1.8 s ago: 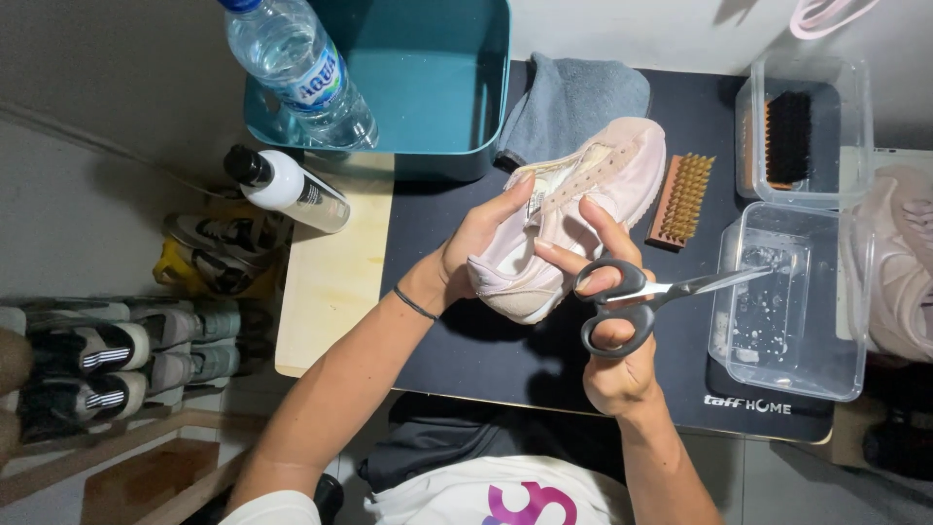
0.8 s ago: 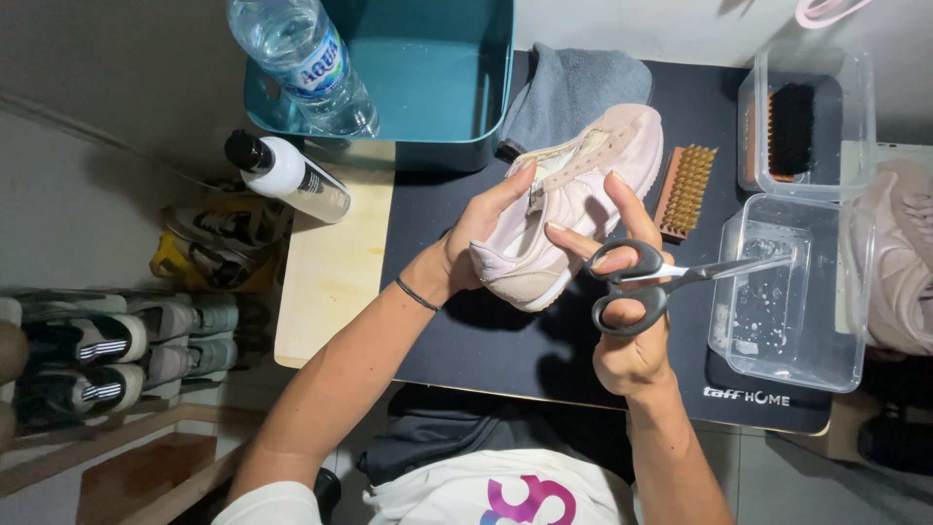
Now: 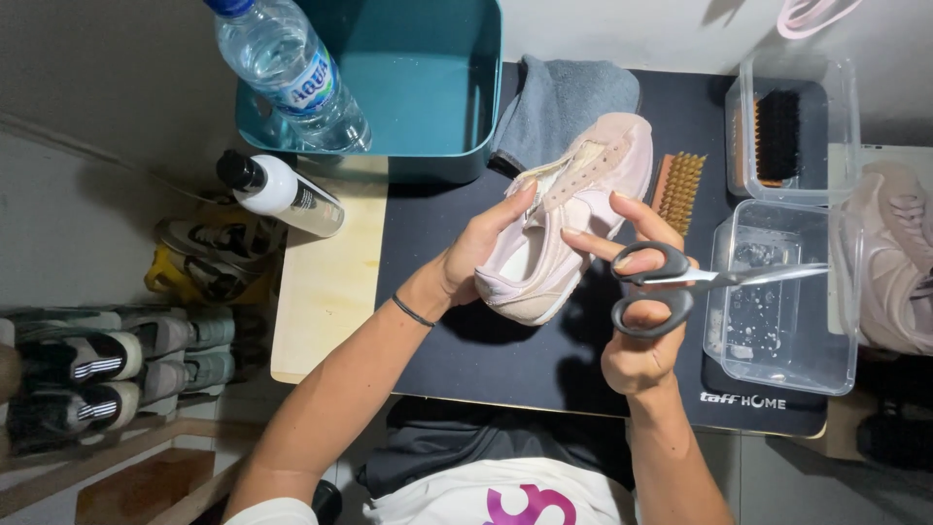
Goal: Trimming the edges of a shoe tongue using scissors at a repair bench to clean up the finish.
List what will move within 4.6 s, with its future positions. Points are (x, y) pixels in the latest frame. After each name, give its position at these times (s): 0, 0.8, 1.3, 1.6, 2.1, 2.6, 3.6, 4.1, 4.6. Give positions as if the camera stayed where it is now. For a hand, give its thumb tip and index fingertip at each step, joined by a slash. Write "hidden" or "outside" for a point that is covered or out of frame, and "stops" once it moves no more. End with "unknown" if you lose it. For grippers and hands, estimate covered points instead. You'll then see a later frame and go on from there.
pale pink sneaker without laces: (566, 213) (581, 195) (579, 191) (572, 189) (559, 189) (552, 188) (594, 199) (580, 197) (581, 214)
gray-handled scissors: (700, 280) (727, 273) (724, 289) (751, 304) (706, 280) (682, 310) (741, 242) (726, 283) (678, 313)
left hand: (538, 186)/(591, 192) (555, 205)/(593, 183) (549, 197)/(592, 183) (538, 185)/(581, 172) (531, 169)/(569, 177) (532, 166)/(566, 173) (559, 212)/(600, 181) (565, 223)/(567, 175) (600, 234)/(566, 161)
right hand: (649, 307)/(613, 271) (683, 296)/(644, 255) (678, 309)/(631, 271) (698, 319)/(666, 278) (659, 314)/(617, 275) (642, 347)/(604, 299) (694, 268)/(650, 235) (668, 295)/(655, 268) (626, 339)/(656, 296)

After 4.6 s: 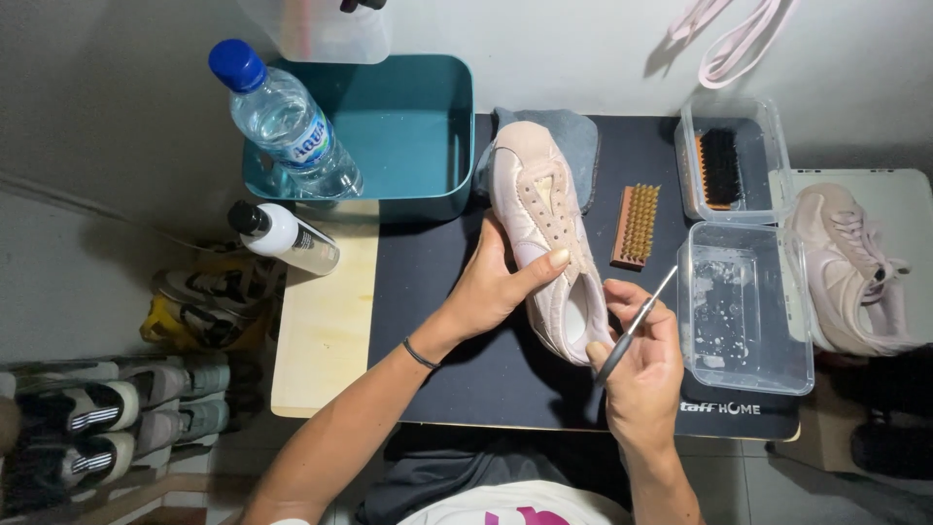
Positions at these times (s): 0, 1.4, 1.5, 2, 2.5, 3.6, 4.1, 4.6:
pale pink sneaker without laces: (547, 239) (528, 279) (526, 276) (522, 308) (528, 296) (554, 305) (554, 298) (548, 295)
gray-handled scissors: (637, 321) (718, 183) (706, 175) (637, 154) (714, 155) (654, 164) (650, 162) (642, 157)
left hand: (562, 255)/(532, 195) (438, 284)/(421, 280) (430, 282)/(392, 270) (528, 289)/(541, 268) (556, 279)/(542, 277) (590, 255)/(571, 235) (579, 227)/(568, 243) (554, 222)/(565, 240)
right hand: (594, 346)/(619, 307) (674, 196)/(664, 217) (673, 188)/(651, 202) (600, 172)/(593, 183) (684, 159)/(659, 162) (622, 185)/(617, 187) (622, 183)/(612, 184) (607, 175)/(598, 178)

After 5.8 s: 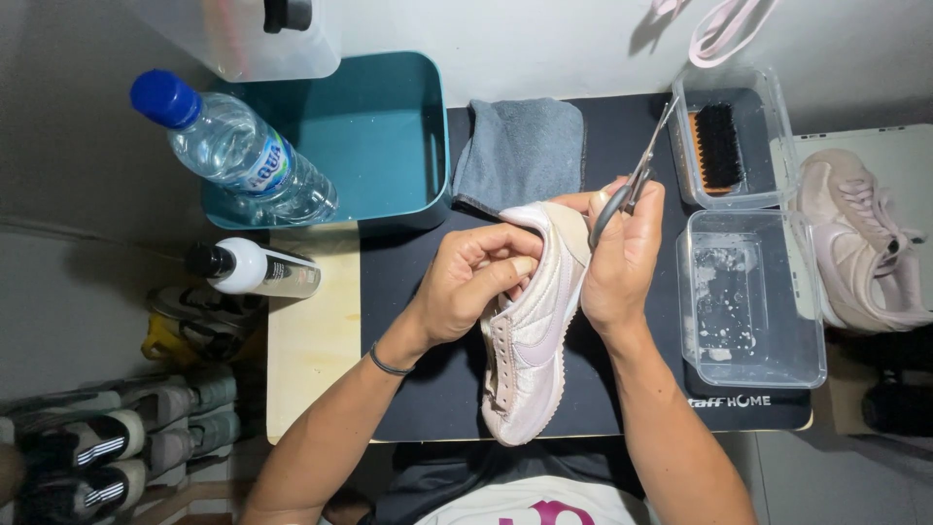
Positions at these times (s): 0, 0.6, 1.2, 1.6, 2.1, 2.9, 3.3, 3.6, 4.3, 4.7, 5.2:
pale pink sneaker without laces: (534, 324) (537, 329) (534, 333) (526, 329) (474, 348) (518, 333) (524, 337) (523, 339) (518, 345) (488, 358) (477, 357)
gray-handled scissors: (639, 174) (643, 171) (620, 171) (628, 180) (597, 238) (631, 282) (620, 295) (619, 300) (696, 279) (629, 300) (592, 321)
left hand: (529, 260)/(549, 254) (530, 228)/(553, 261) (532, 280)/(552, 280) (556, 316)/(549, 261) (505, 332)/(553, 310) (548, 323)/(551, 306) (558, 330)/(553, 320) (558, 334)/(557, 323) (554, 338)/(549, 328) (515, 345)/(499, 343) (499, 348)/(506, 340)
right hand: (605, 197)/(603, 191) (610, 198)/(606, 196) (604, 190)/(576, 188) (609, 193)/(576, 204) (573, 268)/(582, 251) (614, 317)/(642, 279) (598, 320)/(633, 307) (578, 323)/(633, 303) (624, 289)/(690, 272) (601, 340)/(611, 313) (613, 367)/(636, 331)

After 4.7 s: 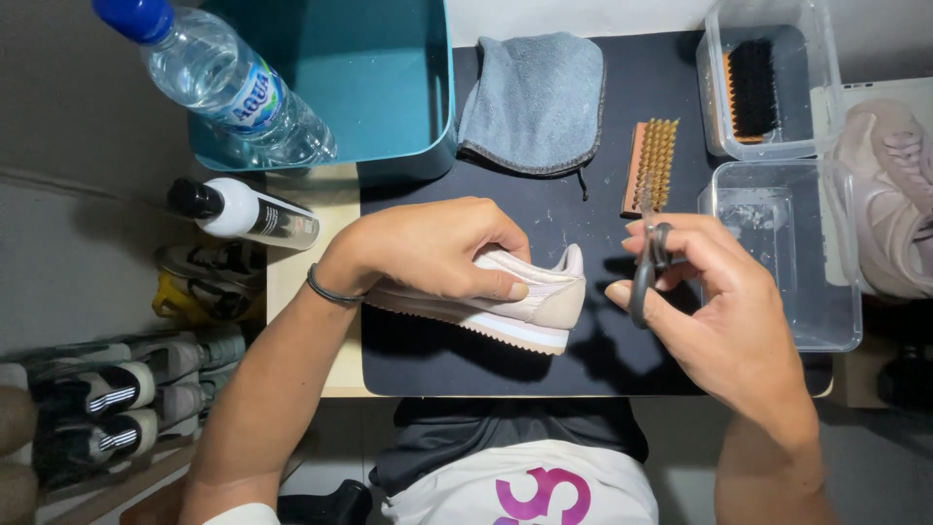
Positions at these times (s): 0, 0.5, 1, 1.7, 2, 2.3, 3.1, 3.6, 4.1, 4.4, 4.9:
pale pink sneaker without laces: (493, 306) (480, 305) (472, 302) stops
gray-handled scissors: (649, 245) (605, 273) (600, 285) (588, 283) (586, 283) (585, 283) (584, 281) stops
left hand: (521, 293)/(505, 292) (504, 296)/(512, 288) (496, 288)/(504, 280) (496, 293)/(500, 282) (497, 291)/(501, 281) stops
right hand: (615, 289)/(628, 260) (626, 321)/(652, 283) (636, 327)/(649, 287) (625, 324)/(635, 280) (622, 320)/(635, 280) (622, 321)/(637, 279) (623, 309)/(640, 277) (621, 322)/(634, 281) (618, 317)/(632, 280) stops

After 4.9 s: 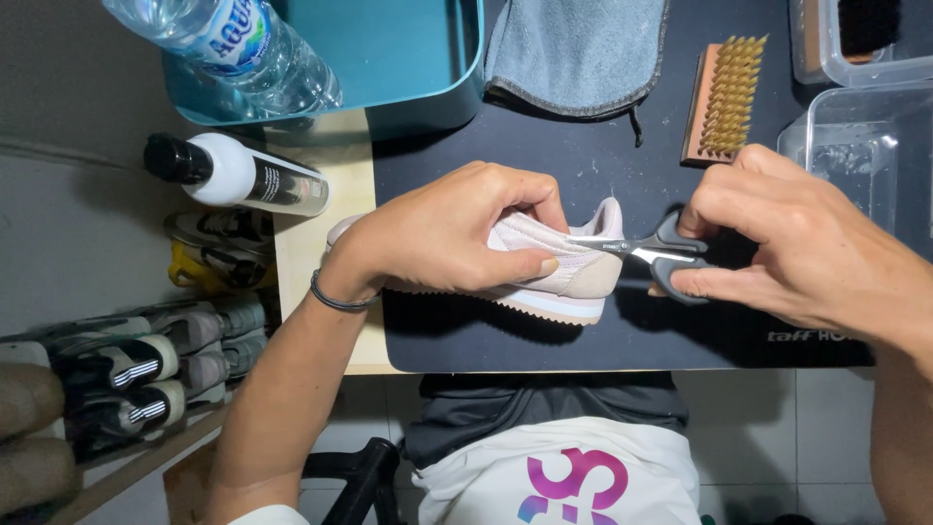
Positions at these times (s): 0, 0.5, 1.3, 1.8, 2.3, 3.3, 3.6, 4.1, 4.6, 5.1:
pale pink sneaker without laces: (515, 281) (515, 281) (518, 278) (519, 279) (523, 256) (559, 248) (558, 254) (552, 255) (543, 261) (609, 245)
gray-handled scissors: (631, 246) (629, 251) (626, 249) (626, 250) (665, 192) (657, 204) (658, 205) (665, 204) (702, 226) (790, 268)
left hand: (547, 258)/(548, 250) (548, 260)/(548, 251) (549, 259)/(549, 251) (549, 261)/(550, 253) (546, 259)/(553, 245) (561, 253)/(566, 283) (543, 255)/(574, 288) (565, 288)/(577, 285) (576, 254)/(606, 236) (663, 237)/(707, 192)
right hand: (676, 286)/(699, 246) (674, 296)/(693, 249) (668, 294)/(692, 252) (668, 288)/(700, 257) (670, 242)/(708, 242) (622, 236)/(642, 228) (625, 238)/(642, 226) (629, 238)/(645, 227) (662, 276)/(684, 264) (725, 317)/(729, 244)

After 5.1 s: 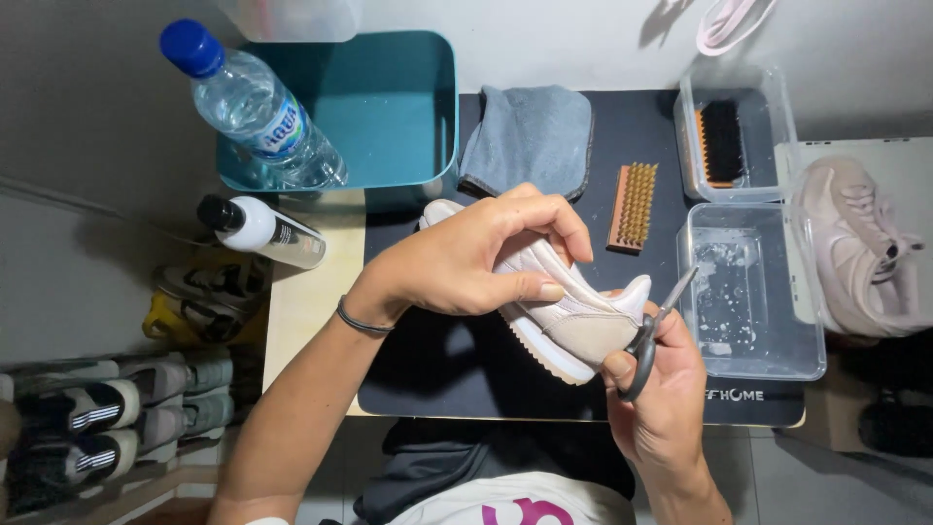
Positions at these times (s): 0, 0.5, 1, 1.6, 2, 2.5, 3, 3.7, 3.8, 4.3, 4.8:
pale pink sneaker without laces: (532, 299) (543, 286) (534, 286) (552, 263) (526, 233) (509, 256) (490, 281) (465, 263) stops
gray-handled scissors: (655, 324) (666, 323) (663, 333) (698, 313) (599, 312) (623, 299) (603, 275) (597, 312) (596, 317) (640, 322) (604, 284)
left hand: (557, 288)/(583, 262) (573, 279)/(588, 231) (500, 306)/(519, 313) (534, 275)/(549, 251) (496, 218)/(547, 225) (487, 258)/(518, 251) (444, 287)/(445, 265) (607, 288)/(589, 305) (607, 284)/(591, 315) (542, 295)/(571, 299) (525, 323)/(502, 339)
right hand: (611, 356)/(621, 308) (617, 346)/(642, 329) (614, 354)/(633, 340) (667, 331)/(663, 344) (583, 326)/(582, 354) (600, 316)/(616, 338) (578, 303)/(620, 309) (590, 343)/(634, 334) (589, 353)/(634, 342) (606, 347)/(636, 338) (587, 306)/(592, 311)

